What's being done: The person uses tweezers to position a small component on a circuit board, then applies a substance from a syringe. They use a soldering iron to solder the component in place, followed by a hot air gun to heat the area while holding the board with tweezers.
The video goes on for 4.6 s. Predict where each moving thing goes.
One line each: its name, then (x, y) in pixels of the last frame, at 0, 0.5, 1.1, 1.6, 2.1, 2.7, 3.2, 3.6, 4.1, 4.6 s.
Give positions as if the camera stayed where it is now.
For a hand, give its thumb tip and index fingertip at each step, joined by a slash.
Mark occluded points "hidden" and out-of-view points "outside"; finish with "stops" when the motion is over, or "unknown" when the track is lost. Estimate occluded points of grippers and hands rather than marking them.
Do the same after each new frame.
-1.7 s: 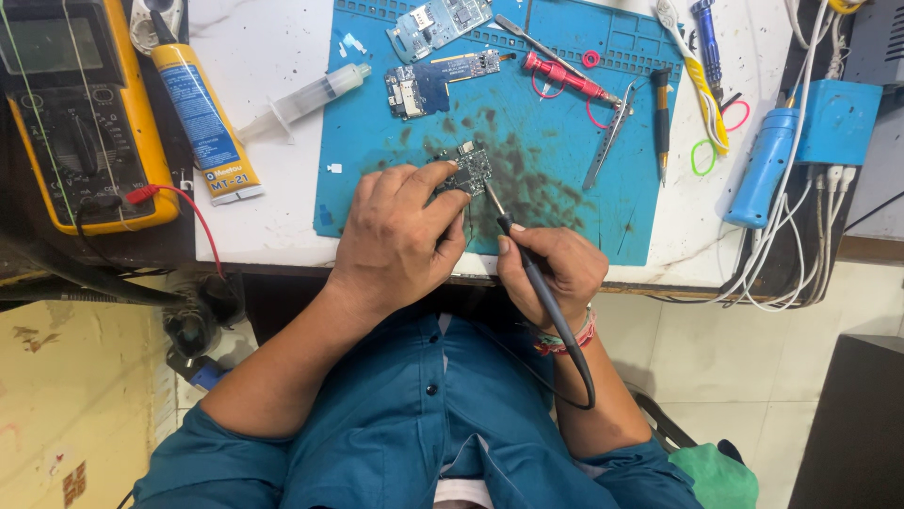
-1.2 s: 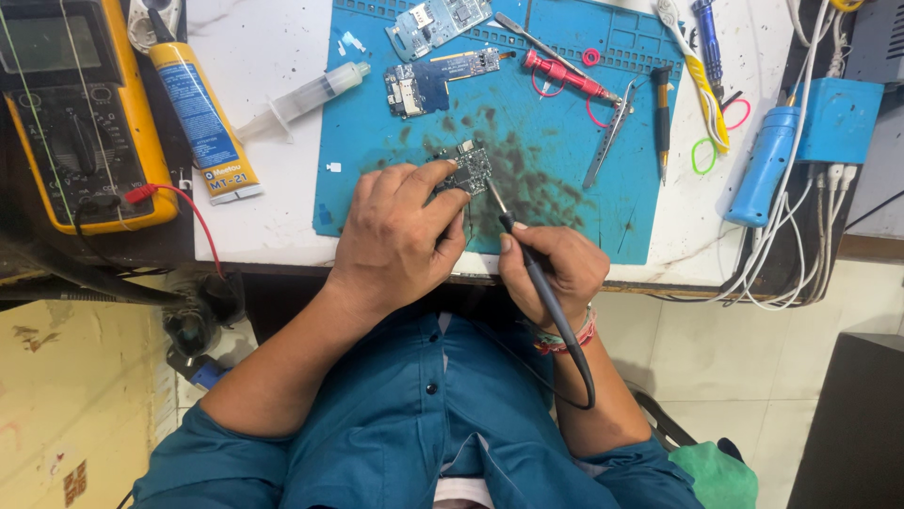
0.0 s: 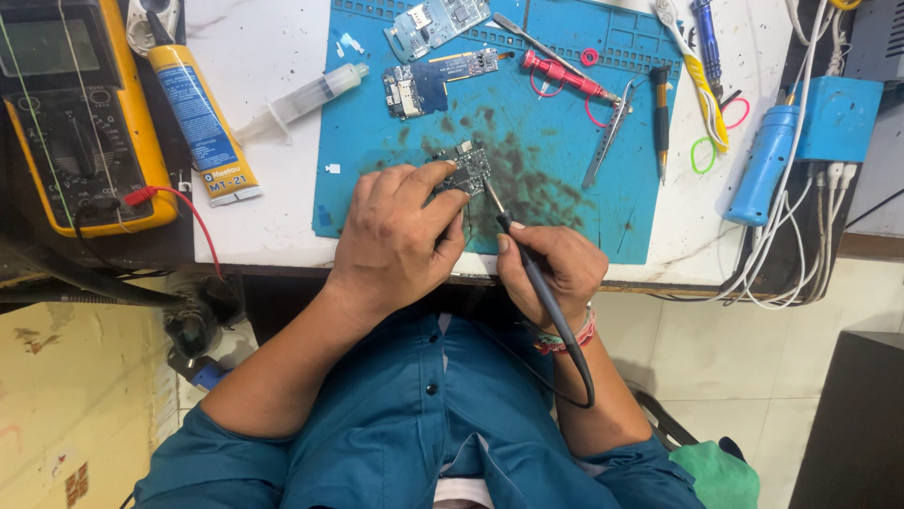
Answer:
black-handled soldering iron: (535, 273) (535, 275) (550, 261) (540, 271) (543, 267) (539, 272) stops
left hand: (457, 219)/(460, 196) (457, 218)/(460, 196) (459, 219)/(461, 197) (458, 217)/(460, 196) (459, 219)/(462, 194) (460, 220)/(462, 194) (460, 219)/(462, 195) (461, 219)/(464, 193) (461, 221)/(462, 195) (456, 219)/(449, 143)
right hand: (504, 237)/(516, 228) (505, 237)/(515, 228) (526, 223)/(536, 216) (522, 241)/(521, 226) (514, 233)/(531, 214) (507, 230)/(523, 223) stops

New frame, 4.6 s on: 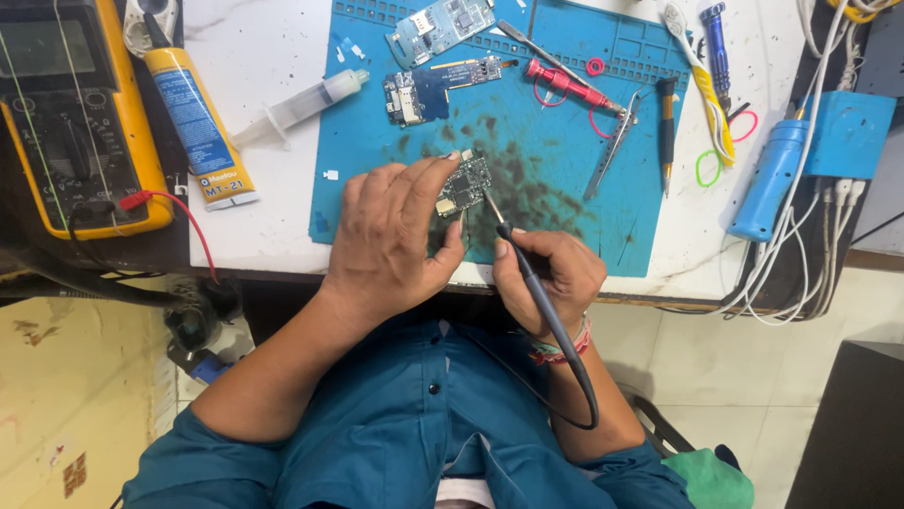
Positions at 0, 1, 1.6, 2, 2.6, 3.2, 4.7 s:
left hand: (456, 226)/(450, 151) (431, 218)/(428, 145) (435, 217)/(436, 145) (436, 218)/(437, 146) stops

